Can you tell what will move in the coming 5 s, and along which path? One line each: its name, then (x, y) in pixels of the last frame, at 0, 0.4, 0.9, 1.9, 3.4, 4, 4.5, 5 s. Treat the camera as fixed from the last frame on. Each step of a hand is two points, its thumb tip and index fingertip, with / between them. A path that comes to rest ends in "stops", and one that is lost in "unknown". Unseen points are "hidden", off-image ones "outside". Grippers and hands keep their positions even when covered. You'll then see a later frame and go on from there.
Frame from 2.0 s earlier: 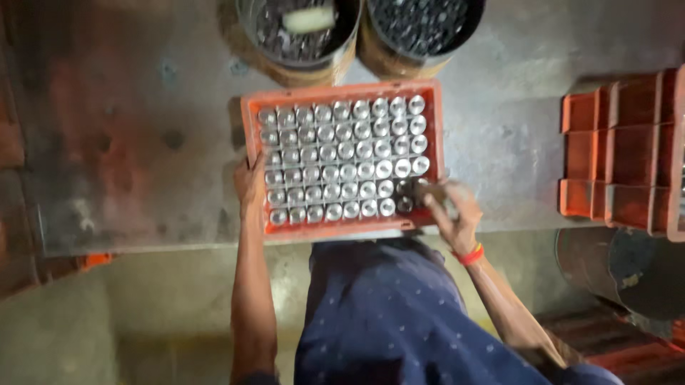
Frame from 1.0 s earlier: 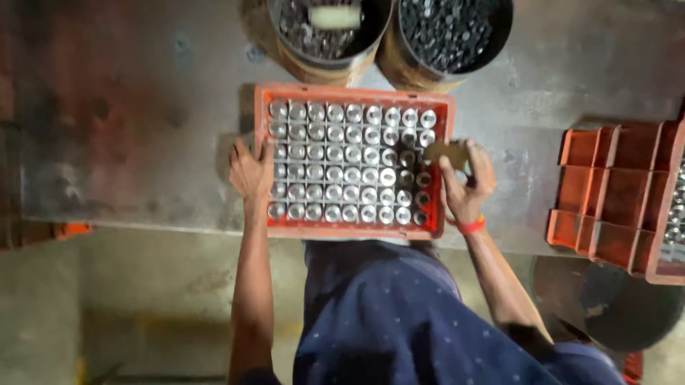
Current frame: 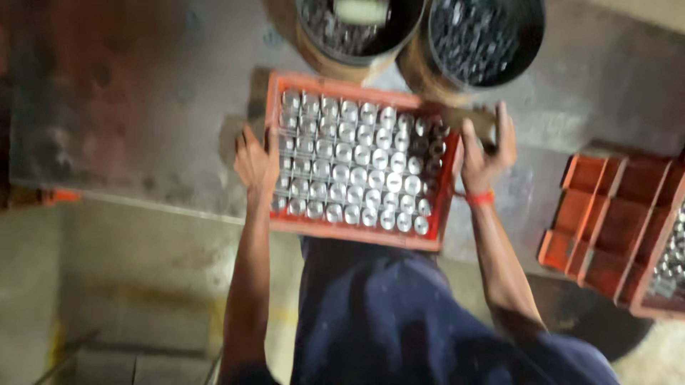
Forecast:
cream plastic cylinder tool: (470, 122) (462, 120) (399, 113) (406, 168) (397, 228) (352, 197) (350, 189) (365, 155)
left hand: (272, 128)/(248, 127) (276, 129)/(254, 130) (276, 129)/(252, 124) (283, 131)/(272, 141) stops
right hand: (466, 123)/(492, 105) (453, 122)/(475, 103) (386, 118)/(396, 99) (399, 168)/(413, 151) (387, 230)/(399, 221) (346, 201)/(361, 187) (347, 195)/(361, 184) (362, 157)/(377, 142)

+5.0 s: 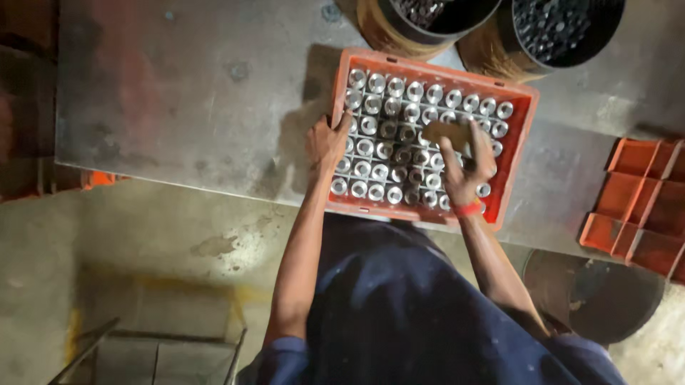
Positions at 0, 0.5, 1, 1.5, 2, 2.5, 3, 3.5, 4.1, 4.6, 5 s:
cream plastic cylinder tool: (448, 135) (448, 106) (449, 85) (444, 76) (390, 76) (401, 108) (394, 136) (391, 164) (367, 196) (369, 174) (364, 167)
left hand: (349, 113)/(334, 122) (349, 112)/(333, 122) (349, 112)/(335, 121) (350, 111)/(334, 124) (341, 106)/(335, 127) (344, 115)/(338, 101) (335, 106)/(334, 128) (339, 112)/(337, 96) (334, 107)/(334, 118) (330, 144)/(319, 135) (319, 163)/(317, 162)
right hand: (444, 137)/(465, 121) (445, 112)/(468, 95) (446, 91)/(465, 71) (443, 80)/(470, 58) (383, 83)/(393, 64) (398, 113)/(417, 94) (391, 141)/(406, 127) (385, 168)/(404, 154) (360, 212)/(357, 197) (362, 187)/(364, 168) (359, 173)/(370, 156)

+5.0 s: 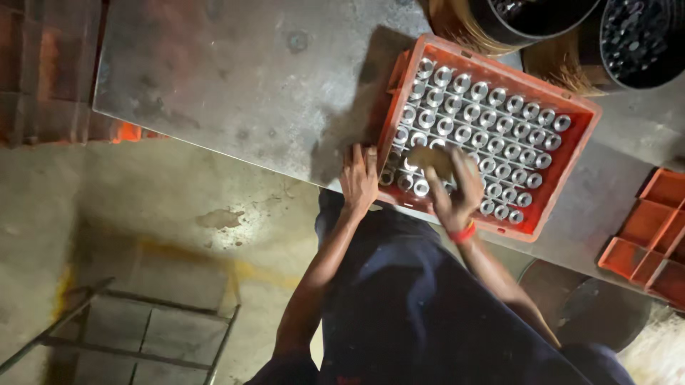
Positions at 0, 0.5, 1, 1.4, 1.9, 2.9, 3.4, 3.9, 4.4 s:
cream plastic cylinder tool: (433, 161) (435, 129) (443, 83) (475, 58) (454, 60) (469, 186) (660, 90) (634, 44) (634, 44)
left hand: (372, 151)/(367, 149) (377, 151)/(371, 146) (376, 152)/(368, 143) (374, 149)/(367, 146) (375, 151)/(365, 146) (381, 143)/(365, 139) (376, 141)/(361, 141) (391, 143)/(372, 137) (433, 73)/(427, 42)
right hand: (424, 167)/(442, 151) (422, 132)/(433, 116) (425, 96)/(436, 70) (471, 59)/(489, 37) (449, 58)/(465, 31) (475, 205)/(476, 182) (667, 90)/outside (607, 83)/(615, 72) (447, 84)/(449, 67)

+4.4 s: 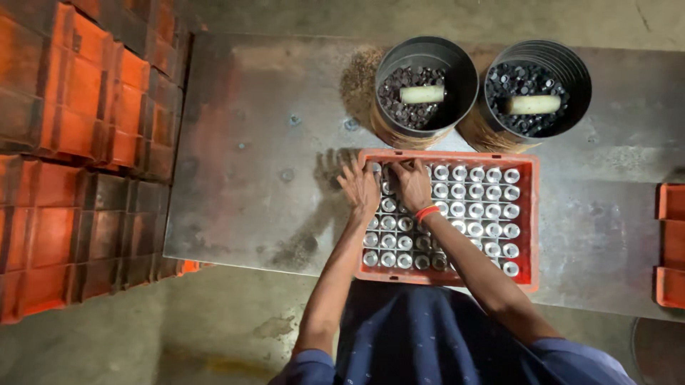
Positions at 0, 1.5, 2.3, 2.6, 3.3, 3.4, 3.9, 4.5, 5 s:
shiny metal cylinder: hidden (424, 189) (413, 203) (392, 189) stops
shiny metal cylinder: (389, 205) (389, 205) (389, 205) (389, 205) (407, 208) (423, 207) (388, 206) stops
shiny metal cylinder: (389, 222) (389, 222) (389, 222) (389, 222) (389, 222) (389, 222) (389, 222) (420, 227) (387, 223)
left hand: (380, 171)/(367, 153) (358, 173)/(349, 165) (356, 183)/(355, 177) (378, 202)/(381, 183) (376, 212)/(365, 202) (350, 201)/(357, 196) (373, 229)/(375, 217) (366, 225)/(360, 216) (371, 254)/(368, 236)
right hand: (391, 176)/(388, 165) (442, 171)/(428, 172) (407, 203)/(417, 193) (397, 206)/(396, 185) (413, 204)/(413, 196) (435, 191)/(430, 186) (400, 235)/(395, 215) (430, 209)/(420, 205) (401, 252)/(396, 235)

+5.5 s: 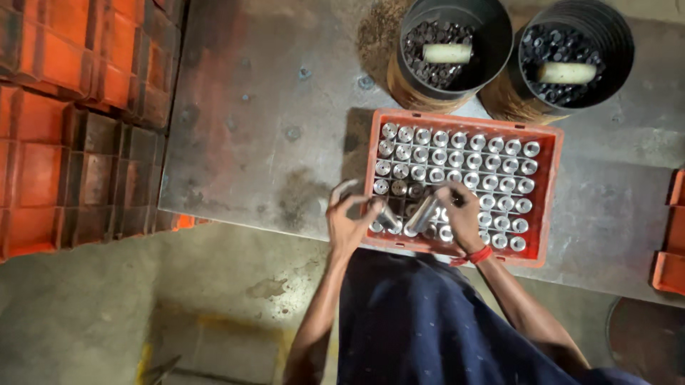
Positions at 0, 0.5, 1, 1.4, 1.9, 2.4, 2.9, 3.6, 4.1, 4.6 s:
shiny metal cylinder: (422, 214) (397, 206) stops
shiny metal cylinder: (395, 226) (395, 226) (398, 224) (414, 223) (395, 226) (395, 226) (395, 226) hidden hidden hidden
shiny metal cylinder: (441, 138) (441, 138) (441, 138) (441, 138) (441, 138) (465, 142) (446, 136) stops
shiny metal cylinder: (421, 154) (421, 154) (421, 154) (421, 154) (421, 154) hidden hidden (419, 169) (423, 154) (423, 154)
shiny metal cylinder: (439, 156) (439, 156) (439, 156) (439, 156) hidden hidden hidden (472, 172) (440, 156) (440, 156)
shiny metal cylinder: (437, 175) (437, 175) (437, 175) (437, 175) hidden hidden hidden hidden (440, 175) (472, 182)
left hand: (380, 211)/(370, 202) (382, 226)/(382, 209) (379, 231)/(375, 223) (387, 234)/(383, 219) (407, 169)/(404, 161) (428, 131)/(417, 120) (421, 153)/(426, 137) (422, 164)/(417, 156) (418, 179)/(414, 166) (415, 172)/(408, 162)
right hand: (437, 199)/(436, 190) (406, 229)/(403, 210) (404, 230)/(400, 221) (404, 227)/(407, 211) (436, 164)/(439, 157) (477, 132)/(479, 123) (453, 161)/(454, 146) (464, 165)/(468, 155) (446, 182)/(451, 170) (487, 169)/(484, 163)

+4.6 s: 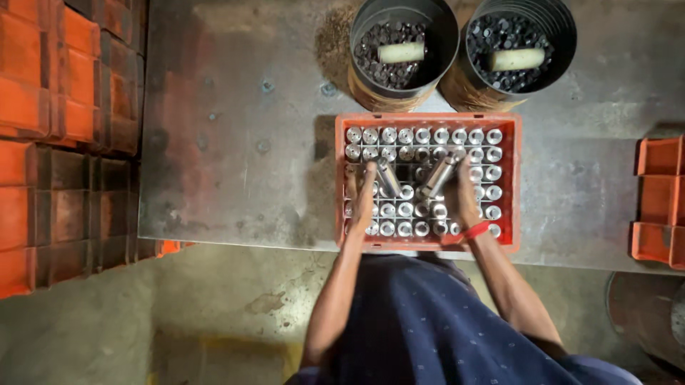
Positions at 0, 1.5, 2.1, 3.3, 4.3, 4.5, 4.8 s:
shiny metal cylinder: (438, 175) (405, 170) (405, 170) (405, 170) hidden hidden hidden
shiny metal cylinder: (405, 210) (405, 210) (438, 208) (406, 208) hidden hidden hidden
shiny metal cylinder: (405, 229) (405, 229) (405, 229) (423, 228) (408, 226) stops
shiny metal cylinder: (441, 135) (441, 135) (441, 135) (441, 135) (477, 137) (469, 144) (444, 133)
left hand: (380, 172)/(375, 163) (392, 211)/(390, 201) (377, 201)/(381, 201) (396, 228)/(390, 215) (415, 128)/(407, 118) (427, 148)/(415, 134) (423, 152)/(422, 139)
right hand: (449, 161)/(447, 155) (413, 226)/(416, 199) (427, 209)/(430, 198) (418, 235)/(417, 223) (488, 130)/(490, 122) (457, 147)/(464, 137) (453, 159)/(455, 144)

